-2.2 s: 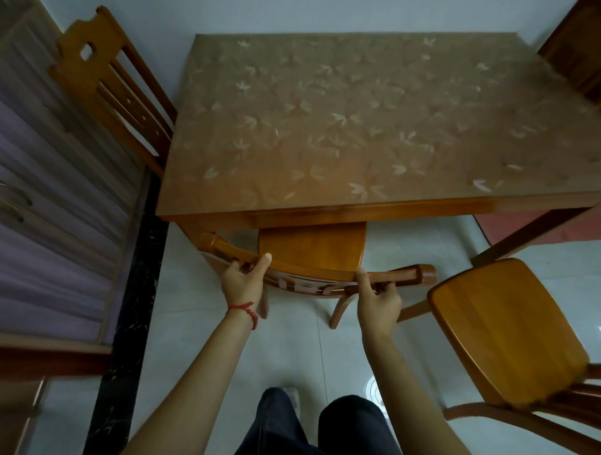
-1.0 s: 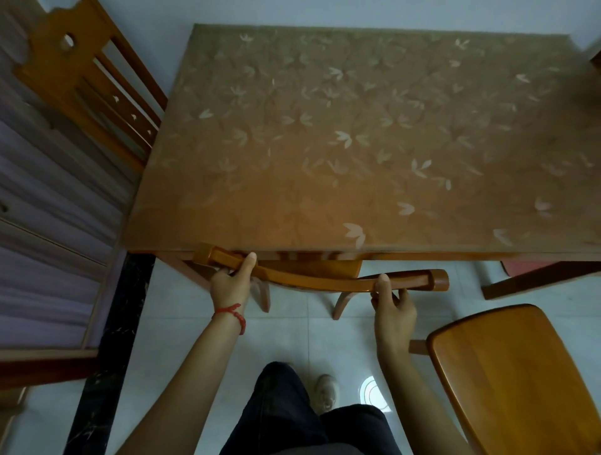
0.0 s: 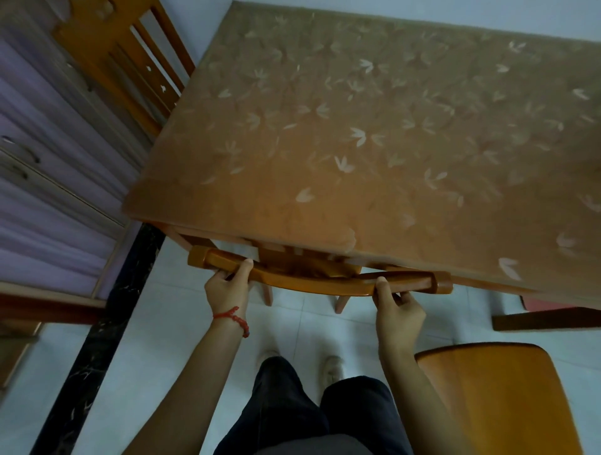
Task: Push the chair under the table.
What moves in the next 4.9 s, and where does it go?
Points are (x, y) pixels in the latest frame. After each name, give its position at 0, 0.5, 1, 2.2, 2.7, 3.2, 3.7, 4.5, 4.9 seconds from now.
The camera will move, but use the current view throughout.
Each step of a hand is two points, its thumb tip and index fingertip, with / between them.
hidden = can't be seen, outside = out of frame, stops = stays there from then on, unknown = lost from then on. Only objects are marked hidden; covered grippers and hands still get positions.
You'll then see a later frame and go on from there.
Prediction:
wooden chair with slatted back: (308, 280) (307, 280) (302, 281) (301, 273) (305, 262) stops
left hand: (250, 258)/(250, 263) (250, 251)/(250, 256) (237, 239)/(238, 241) (239, 239)/(237, 243) (294, 312)/(271, 287) (297, 426)/(276, 380) outside outside outside
right hand: (381, 277)/(376, 286) (383, 272)/(374, 284) (369, 267)/(361, 278) (370, 265)/(361, 282) (381, 315)/(400, 293) (396, 446)/(429, 410) outside unknown

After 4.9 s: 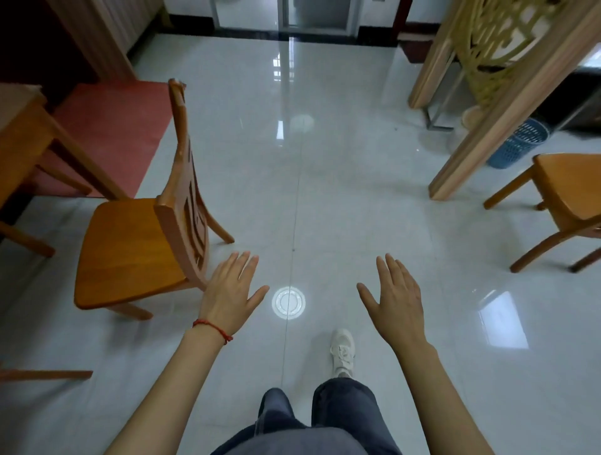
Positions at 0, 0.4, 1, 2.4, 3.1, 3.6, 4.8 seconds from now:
wooden chair with slatted back: (169, 239) (169, 239) (169, 239) (181, 126) (140, 140) (80, 149) outside
left hand: (266, 285)/(247, 270) (306, 198)/(281, 207) (280, 128)/(262, 139) (176, 147)/(176, 158) (145, 164)/(161, 160) (68, 171)/(81, 168) outside
right hand: (360, 285)/(381, 260) (384, 190)/(396, 173) (331, 100)/(335, 89) (183, 93)/(181, 97) (153, 115)/(162, 123) (93, 125)/(106, 133) outside

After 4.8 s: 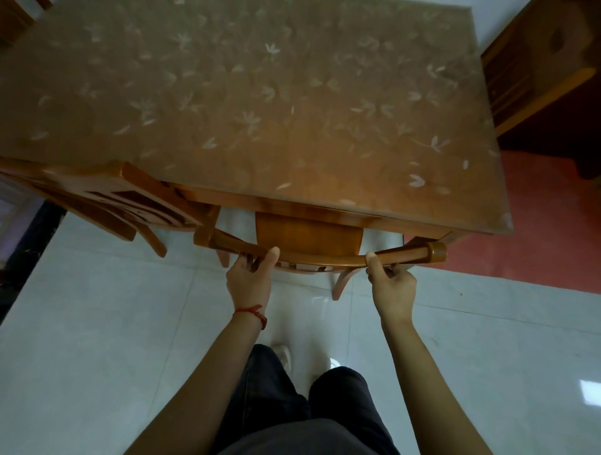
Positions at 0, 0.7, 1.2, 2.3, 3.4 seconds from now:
wooden chair with slatted back: (310, 255) (303, 235) (302, 237) (250, 206) (250, 201)
left hand: (276, 246)/(270, 249) (254, 213)/(257, 229) (251, 223)/(247, 230) (201, 185)/(202, 197) (203, 178)/(205, 194)
right hand: (371, 252)/(367, 263) (371, 231)/(364, 245) (367, 235)/(363, 244) (312, 202)/(306, 206) (314, 195)/(305, 206)

